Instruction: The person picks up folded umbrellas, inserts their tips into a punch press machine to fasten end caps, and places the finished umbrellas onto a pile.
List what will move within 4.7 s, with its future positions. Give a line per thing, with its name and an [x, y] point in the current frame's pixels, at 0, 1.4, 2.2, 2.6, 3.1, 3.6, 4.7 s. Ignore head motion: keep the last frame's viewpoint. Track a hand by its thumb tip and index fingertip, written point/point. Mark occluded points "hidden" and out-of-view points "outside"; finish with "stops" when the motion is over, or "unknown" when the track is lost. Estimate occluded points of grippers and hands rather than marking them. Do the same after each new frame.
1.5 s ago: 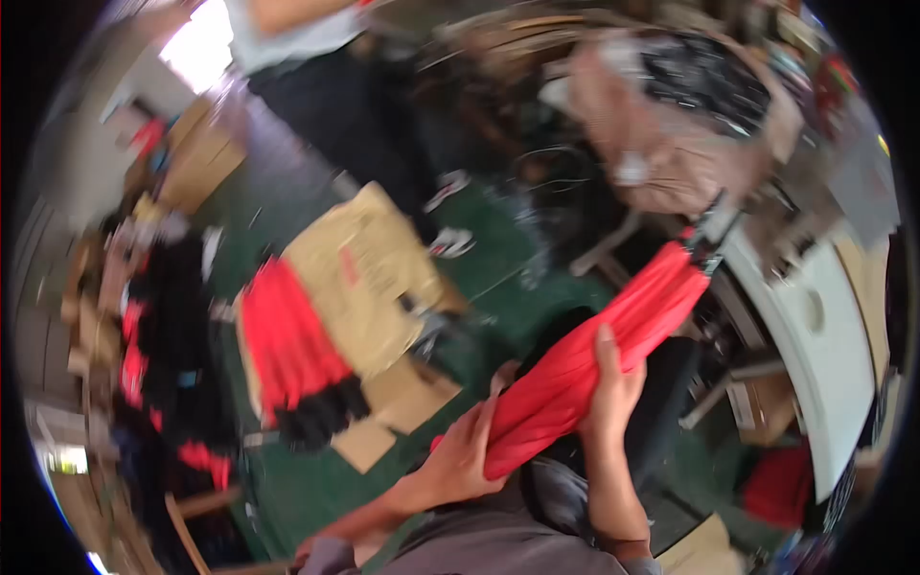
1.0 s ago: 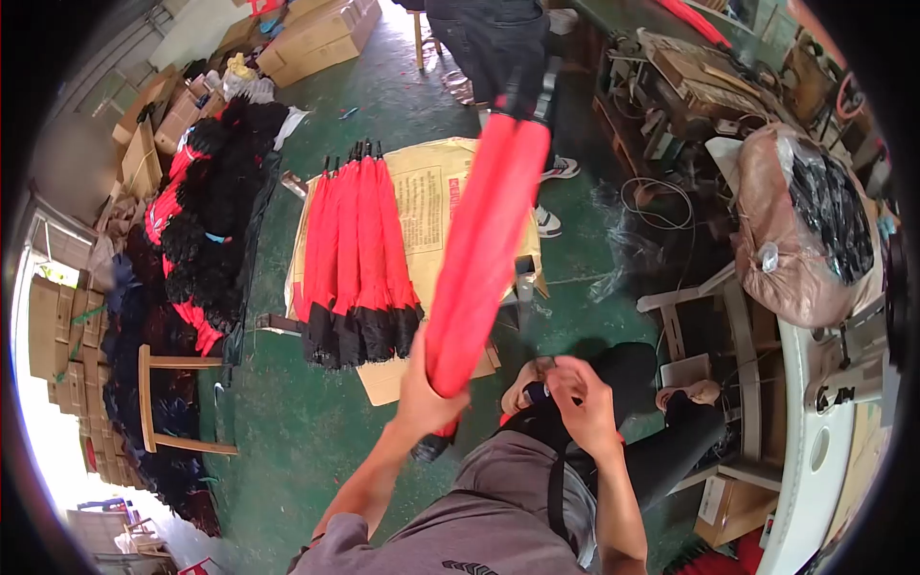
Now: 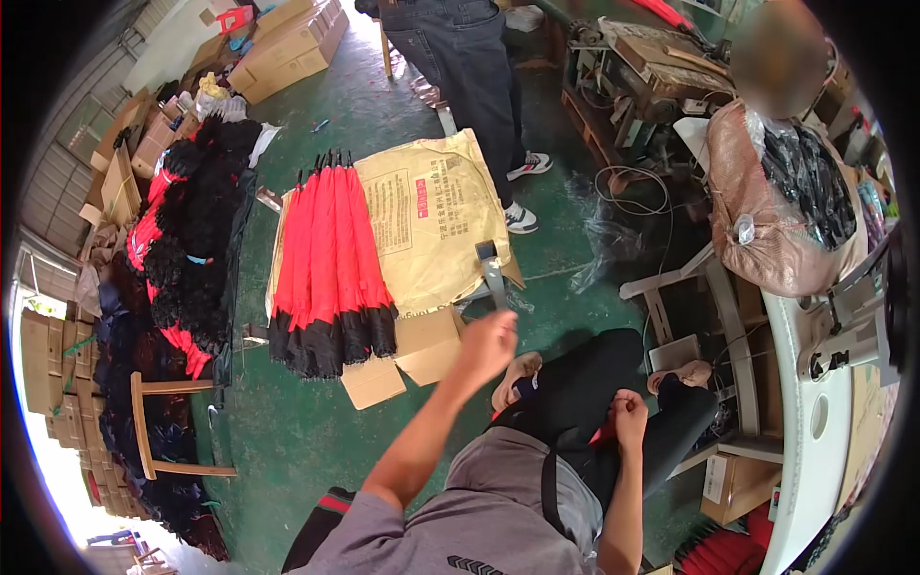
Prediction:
left hand: [510, 331]/[514, 320] [648, 401]/[657, 395] [656, 402]/[664, 397] [654, 403]/[662, 399] [650, 405]/[658, 400] [650, 400]/[659, 396] [669, 326]/[671, 318]
right hand: [619, 397]/[616, 391] [622, 400]/[627, 394] [623, 399]/[630, 395] [619, 412]/[622, 410] [619, 411]/[623, 407] [614, 399]/[619, 397] [676, 381]/[656, 382]

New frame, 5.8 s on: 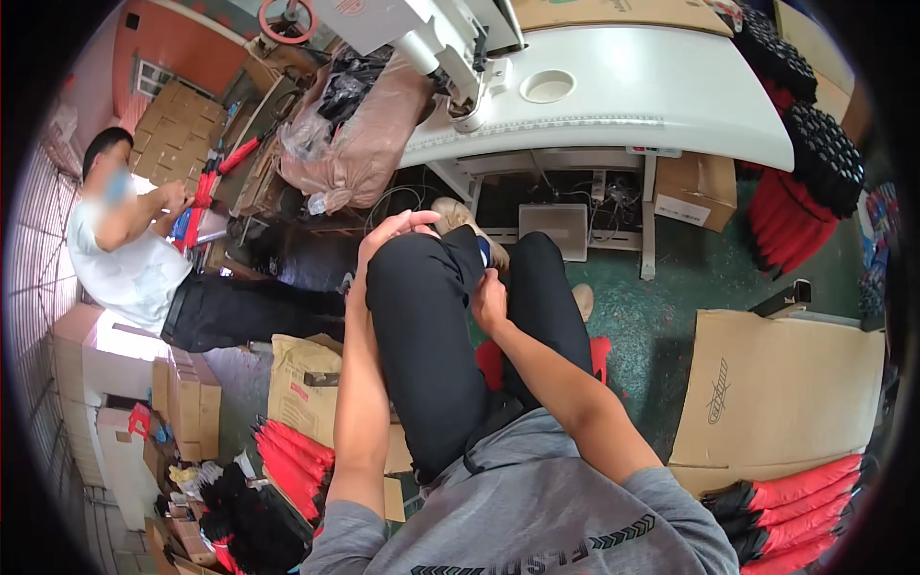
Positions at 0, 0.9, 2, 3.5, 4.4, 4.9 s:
left hand: [406, 213]/[435, 219] [402, 213]/[431, 217] [422, 198]/[455, 207] [430, 193]/[457, 201] [429, 269]/[422, 258] [474, 264]/[440, 259]
right hand: [480, 270]/[482, 281] [466, 266]/[462, 268] [488, 247]/[477, 246] [501, 257]/[498, 267] [491, 270]/[493, 258] [512, 268]/[522, 237]

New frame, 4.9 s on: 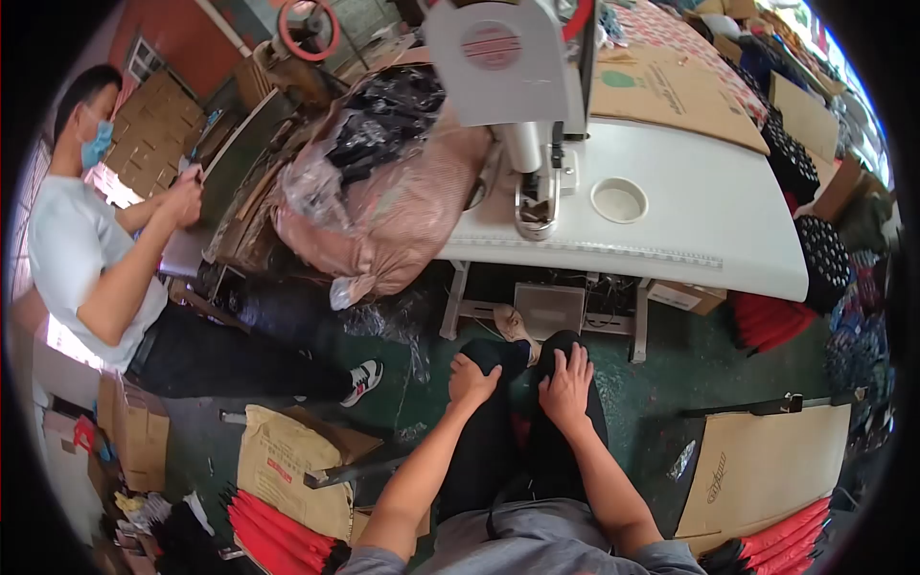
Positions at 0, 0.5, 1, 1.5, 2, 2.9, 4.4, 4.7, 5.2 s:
pair of folded red umbrellas with black trim: hidden hidden hidden hidden [765, 547] [768, 542] [605, 447] [397, 497] [391, 389]
left hand: [498, 367]/[459, 356] [492, 372]/[464, 356] [505, 389]/[493, 364] [472, 396]/[459, 381] [513, 409]/[518, 405] [511, 411]/[520, 405] [601, 495]/[569, 423] [510, 502]/[481, 428] [493, 489]/[493, 425]
right hand: [546, 379]/[559, 349] [531, 372]/[540, 339] outside outside [537, 431]/[537, 405] [751, 532]/[762, 560] [535, 505]/[624, 476] [504, 511]/[534, 420] [474, 413]/[469, 360]

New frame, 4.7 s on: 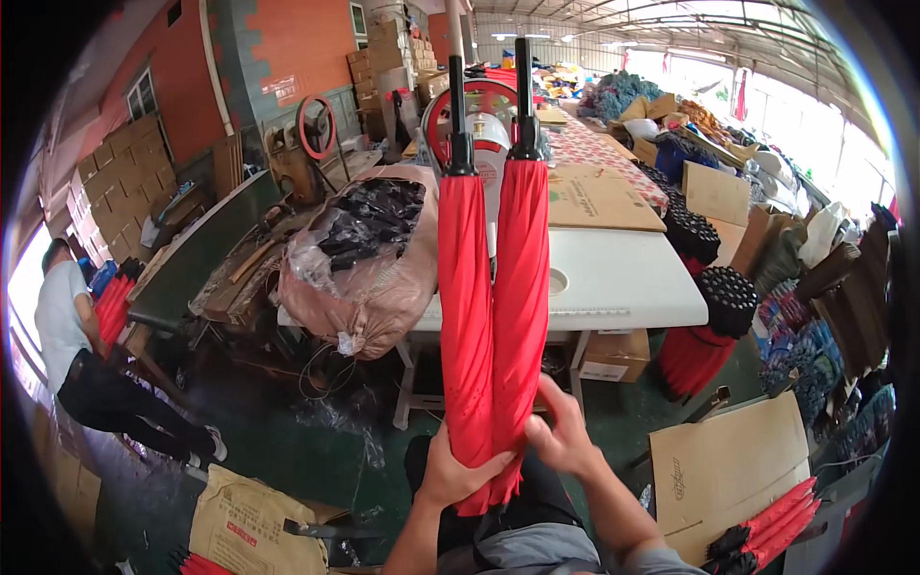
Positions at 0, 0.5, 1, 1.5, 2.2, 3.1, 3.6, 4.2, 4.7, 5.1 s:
pair of folded red umbrellas with black trim: [493, 316] [449, 331] [444, 325] [425, 331] [398, 349] [309, 369] [324, 387] [308, 381] [340, 417] [425, 410]
left hand: [512, 453]/[480, 403] [492, 465]/[480, 422] [489, 455]/[480, 416] [478, 451]/[475, 421] [471, 482]/[440, 440] [385, 495]/[352, 449] [391, 519]/[362, 476] [398, 514]/[368, 476] [400, 556]/[375, 507] [432, 565]/[421, 516]
right hand: [517, 426]/[519, 373] [478, 382]/[464, 364] [454, 414]/[450, 371] [445, 433]/[442, 390] [418, 424]/[420, 387] [346, 402]/[346, 377] [354, 402]/[344, 391] [341, 404]/[345, 389] [363, 404]/[359, 391] [412, 398]/[412, 395]

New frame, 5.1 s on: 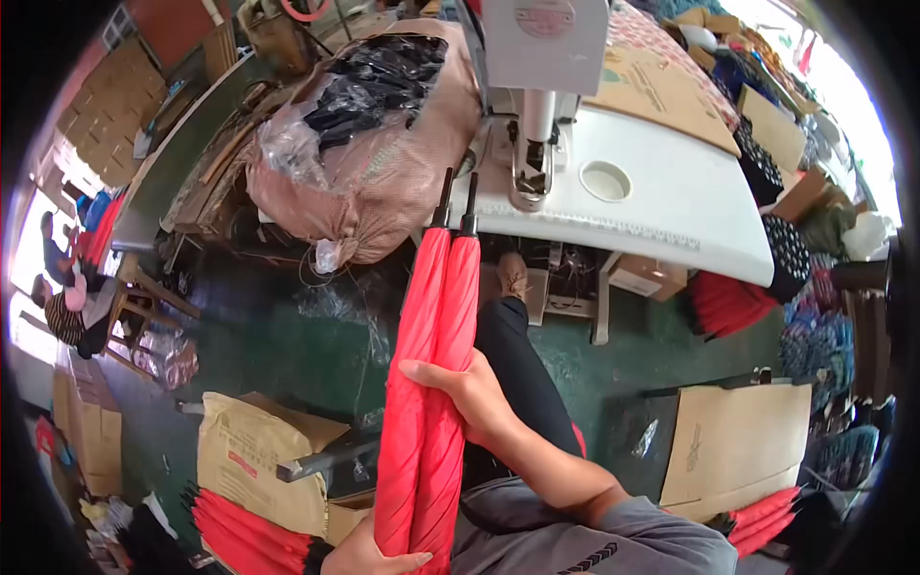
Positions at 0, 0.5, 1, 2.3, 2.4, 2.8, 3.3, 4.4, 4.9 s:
pair of folded red umbrellas with black trim: [428, 388] [481, 371] [487, 359] [501, 375] [503, 376] [502, 383] [459, 393] [248, 510] [236, 511]
left hand: [429, 564]/[420, 498] [462, 525]/[451, 450] [469, 515]/[454, 439] [476, 526]/[464, 454] [477, 526]/[466, 454] [476, 531]/[466, 462] [467, 527]/[404, 471] [261, 508]/[236, 512] [294, 481]/[279, 481]
right hand: [412, 359]/[412, 345] [481, 310]/[473, 303] [484, 299]/[476, 291] [498, 313]/[495, 298] [499, 314]/[496, 298] [501, 325]/[495, 311] [445, 389]/[451, 371] [431, 403]/[425, 401] [442, 393]/[436, 390]

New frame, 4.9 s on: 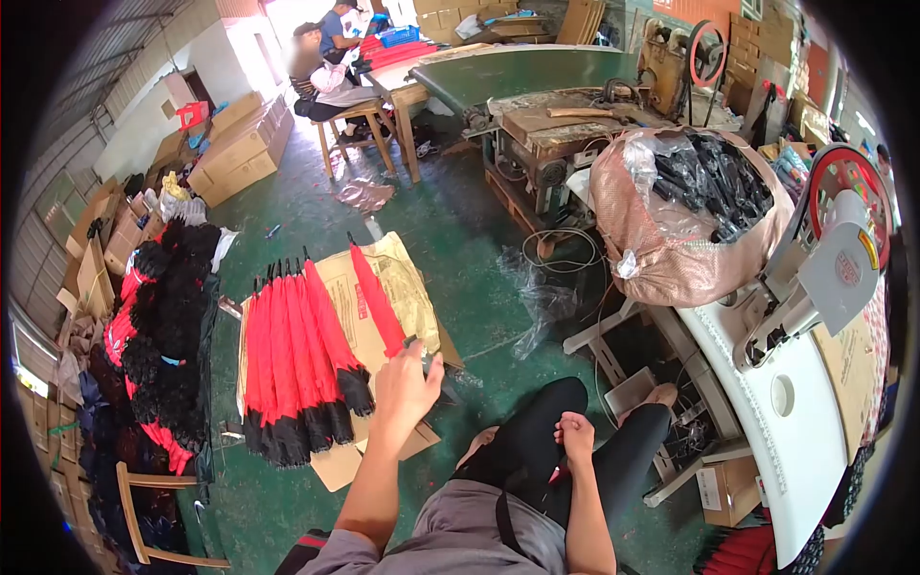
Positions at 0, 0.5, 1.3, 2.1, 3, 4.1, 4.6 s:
pair of folded red umbrellas with black trim: [359, 328] [359, 328] [346, 330] [340, 337] stops
left hand: [435, 361]/[420, 348] [433, 308]/[435, 304] [374, 344]/[371, 336] [372, 357]/[366, 337] [473, 447]/[484, 442] [559, 470]/[564, 460] [563, 466]/[569, 456]
right hand: [564, 419]/[561, 414] [566, 424]/[563, 419] [569, 422]/[568, 418] [566, 422]/[564, 418] [562, 422]/[561, 418] [679, 362]/[695, 330] unknown

